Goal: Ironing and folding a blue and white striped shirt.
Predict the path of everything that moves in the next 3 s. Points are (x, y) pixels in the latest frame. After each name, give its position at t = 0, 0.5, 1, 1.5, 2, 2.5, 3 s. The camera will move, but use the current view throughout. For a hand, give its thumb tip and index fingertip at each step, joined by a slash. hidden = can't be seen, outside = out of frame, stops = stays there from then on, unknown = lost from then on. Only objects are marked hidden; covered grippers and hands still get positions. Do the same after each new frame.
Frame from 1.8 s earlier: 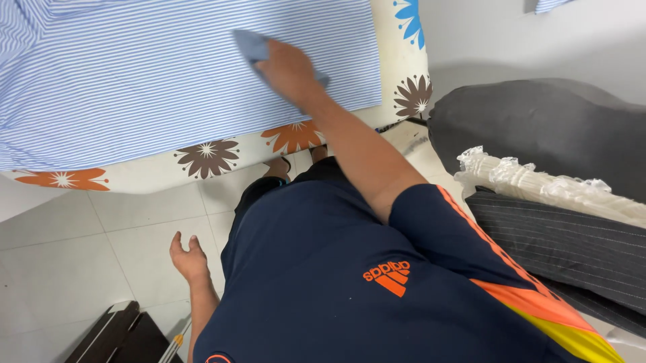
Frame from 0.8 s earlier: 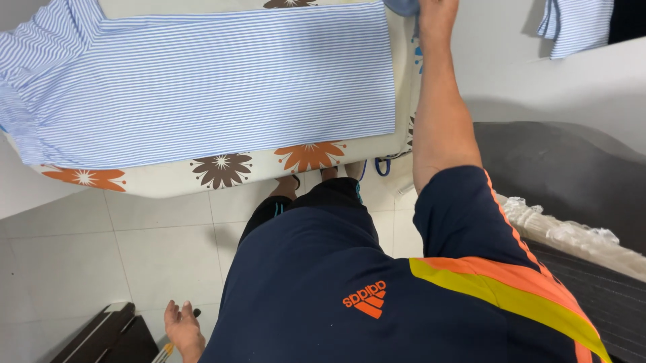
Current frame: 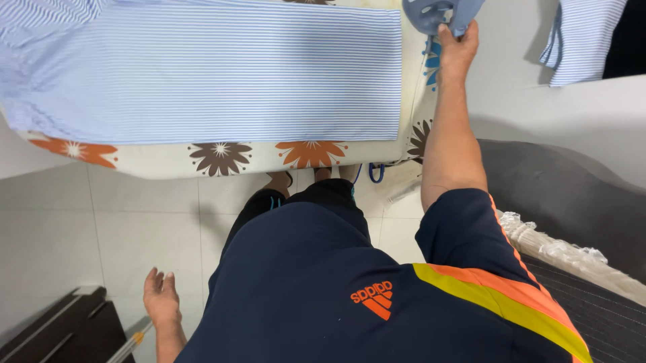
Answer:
blue-grey clothes iron: (441, 14) outside outside stops
blue and white striped shirt: (202, 73) (202, 73) (209, 75) (211, 61) (146, 53) (130, 73) (140, 75)
left hand: (171, 274)/(155, 268) (121, 207)/(99, 196) outside outside outside outside outside
right hand: (442, 25)/(459, 13) (434, 25)/outside (398, 54)/(403, 43) (207, 96)/(194, 77) (90, 23)/(75, 5) outside outside

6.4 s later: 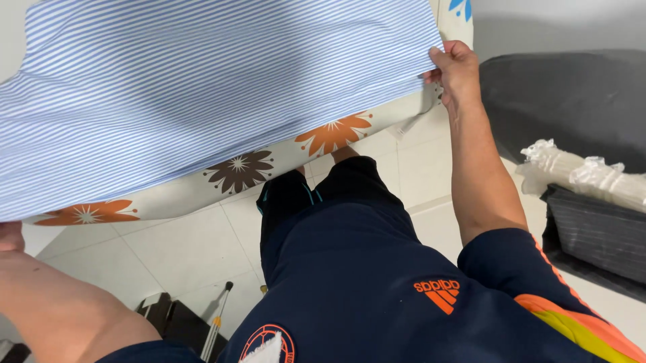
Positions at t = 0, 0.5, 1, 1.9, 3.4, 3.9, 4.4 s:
blue and white striped shirt: (217, 91) (206, 88) (194, 76) (192, 76) (220, 18) (226, 19) (213, 35)
right hand: (430, 47)/(431, 49) (409, 64)/(415, 62) (407, 49)/(409, 47) (404, 56)/(408, 55) unknown

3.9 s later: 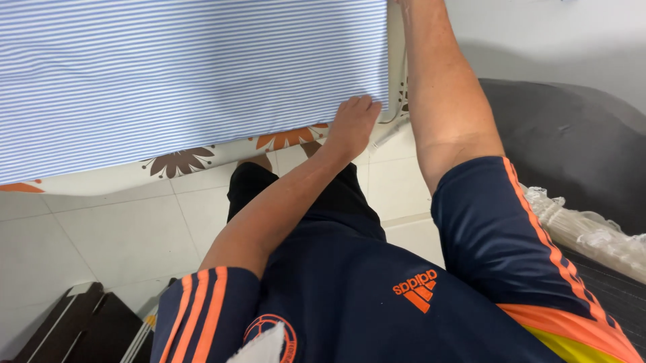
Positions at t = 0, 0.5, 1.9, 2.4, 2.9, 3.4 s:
blue and white striped shirt: (197, 79) (183, 86) (124, 84) (124, 93) (126, 89) (127, 80)
left hand: (367, 121)/(379, 105) (377, 110)/(382, 100) (190, 122)/(186, 122) (186, 130)/(178, 126) (180, 134)/(170, 127) (259, 105)/(249, 100)

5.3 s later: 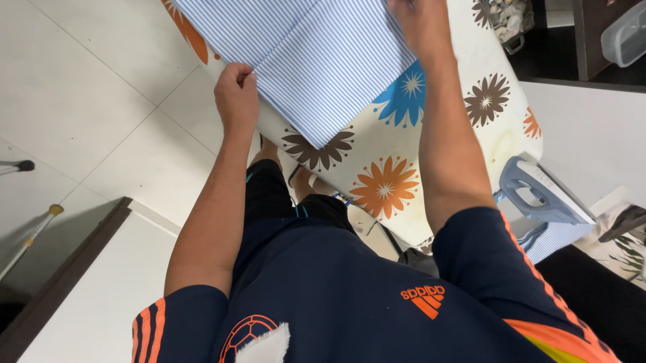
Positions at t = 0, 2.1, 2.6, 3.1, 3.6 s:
blue and white striped shirt: (308, 55) (313, 55) (324, 85) (354, 74) (369, 87)
left hand: (252, 76)/(252, 72) (269, 87)/(265, 87) (238, 15)/(236, 17) (324, 100)/(321, 65) (373, 150)/(377, 129)

